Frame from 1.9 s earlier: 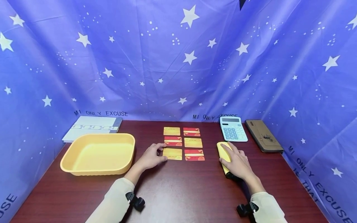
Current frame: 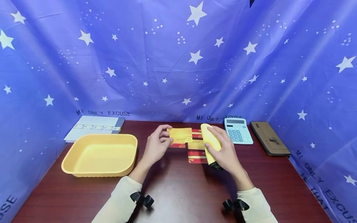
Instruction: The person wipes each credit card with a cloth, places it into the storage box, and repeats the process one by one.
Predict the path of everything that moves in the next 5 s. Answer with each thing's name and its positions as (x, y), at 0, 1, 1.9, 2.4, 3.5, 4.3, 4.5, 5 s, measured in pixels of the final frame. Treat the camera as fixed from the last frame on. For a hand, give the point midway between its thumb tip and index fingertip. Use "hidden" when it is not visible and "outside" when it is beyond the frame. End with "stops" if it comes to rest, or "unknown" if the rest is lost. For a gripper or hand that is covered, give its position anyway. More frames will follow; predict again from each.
folded yellow cloth: (212, 146) (192, 146) (195, 147) (204, 144) stops
right hand: (209, 137) (188, 139) (192, 139) (201, 135) (204, 135) stops

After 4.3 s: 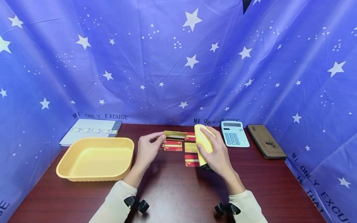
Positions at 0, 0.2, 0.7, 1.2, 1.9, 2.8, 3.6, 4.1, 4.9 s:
gold credit card: (175, 135) (175, 135) (172, 133) (175, 135) (175, 136) (171, 138) (176, 139) (182, 140) (161, 137)
folded yellow cloth: (204, 146) (204, 146) (202, 146) (200, 146) (195, 148) (182, 151) (189, 151) (198, 148) (208, 148)
left hand: (168, 135) (168, 135) (166, 135) (167, 133) (169, 134) (173, 136) (173, 137) (173, 137) (148, 132)
right hand: (202, 138) (202, 138) (200, 138) (197, 139) (191, 140) (178, 144) (185, 143) (195, 140) (205, 140)

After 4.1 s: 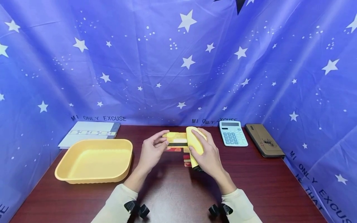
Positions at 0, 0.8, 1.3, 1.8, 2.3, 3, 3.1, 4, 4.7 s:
gold credit card: (178, 139) (157, 137) (134, 138) (120, 143) (116, 151) (116, 151) (115, 151) (113, 157) (113, 157)
folded yellow cloth: (196, 148) (205, 148) (206, 148) (206, 148) (206, 149) (207, 149) (207, 149) (208, 149) (215, 146)
left hand: (170, 137) (146, 133) (122, 135) (109, 139) (107, 146) (106, 147) (106, 147) (108, 144) (150, 147)
right hand: (193, 140) (203, 139) (203, 140) (204, 140) (203, 140) (205, 141) (205, 141) (206, 140) (213, 136)

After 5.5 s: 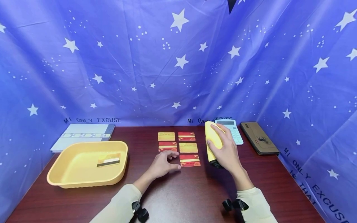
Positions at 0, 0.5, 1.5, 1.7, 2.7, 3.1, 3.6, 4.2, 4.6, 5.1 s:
red credit card: (190, 160) (190, 160) (188, 161) (184, 158) (174, 139) (171, 137) (172, 138) (171, 139) (166, 140) (167, 140)
folded yellow cloth: (214, 143) (216, 143) (217, 144) (217, 144) (205, 143) (200, 144) (191, 148) (185, 150) (179, 152) (181, 152)
left hand: (182, 161) (186, 160) (183, 161) (180, 159) (168, 139) (165, 137) (166, 137) (169, 138) stops
right hand: (212, 134) (214, 134) (216, 135) (215, 135) (202, 135) (197, 135) (188, 139) (181, 142) (175, 144) (177, 144)

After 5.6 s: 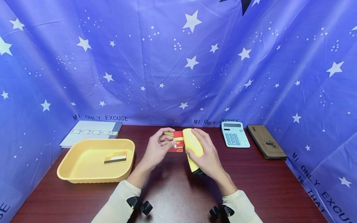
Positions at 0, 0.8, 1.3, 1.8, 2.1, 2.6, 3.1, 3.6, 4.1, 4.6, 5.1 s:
red credit card: (180, 139) (177, 133) (178, 132) (175, 131) (175, 132) (177, 134) (178, 135) (179, 136) (176, 137) (172, 138) (178, 137)
folded yellow cloth: (194, 151) (200, 148) (202, 147) (201, 146) (200, 146) (199, 146) (196, 146) (194, 148) (189, 150) (183, 152) (192, 148)
left hand: (177, 138) (170, 135) (170, 135) (168, 132) (168, 133) (170, 132) (171, 133) (173, 133) (176, 135) stops
right hand: (191, 141) (199, 138) (201, 137) (199, 137) (199, 136) (198, 137) (195, 137) (192, 138) (186, 141) (180, 143) (189, 138)

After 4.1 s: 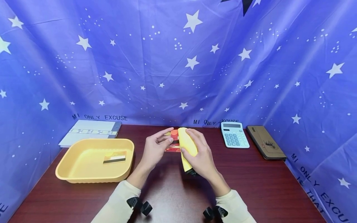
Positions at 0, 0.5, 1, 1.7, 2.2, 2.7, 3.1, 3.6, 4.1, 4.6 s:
red credit card: (176, 137) (172, 138) (178, 137) (181, 137) (165, 132) (136, 136) (123, 144) (120, 153) (117, 156) (122, 161)
folded yellow cloth: (189, 151) (183, 152) (191, 148) (201, 146) (206, 144) stops
left hand: (175, 135) (176, 136) (176, 136) (174, 135) (154, 130) (125, 134) (112, 141) (112, 149) (108, 151) (106, 151)
right hand: (186, 141) (180, 143) (189, 138) (200, 136) (204, 134) stops

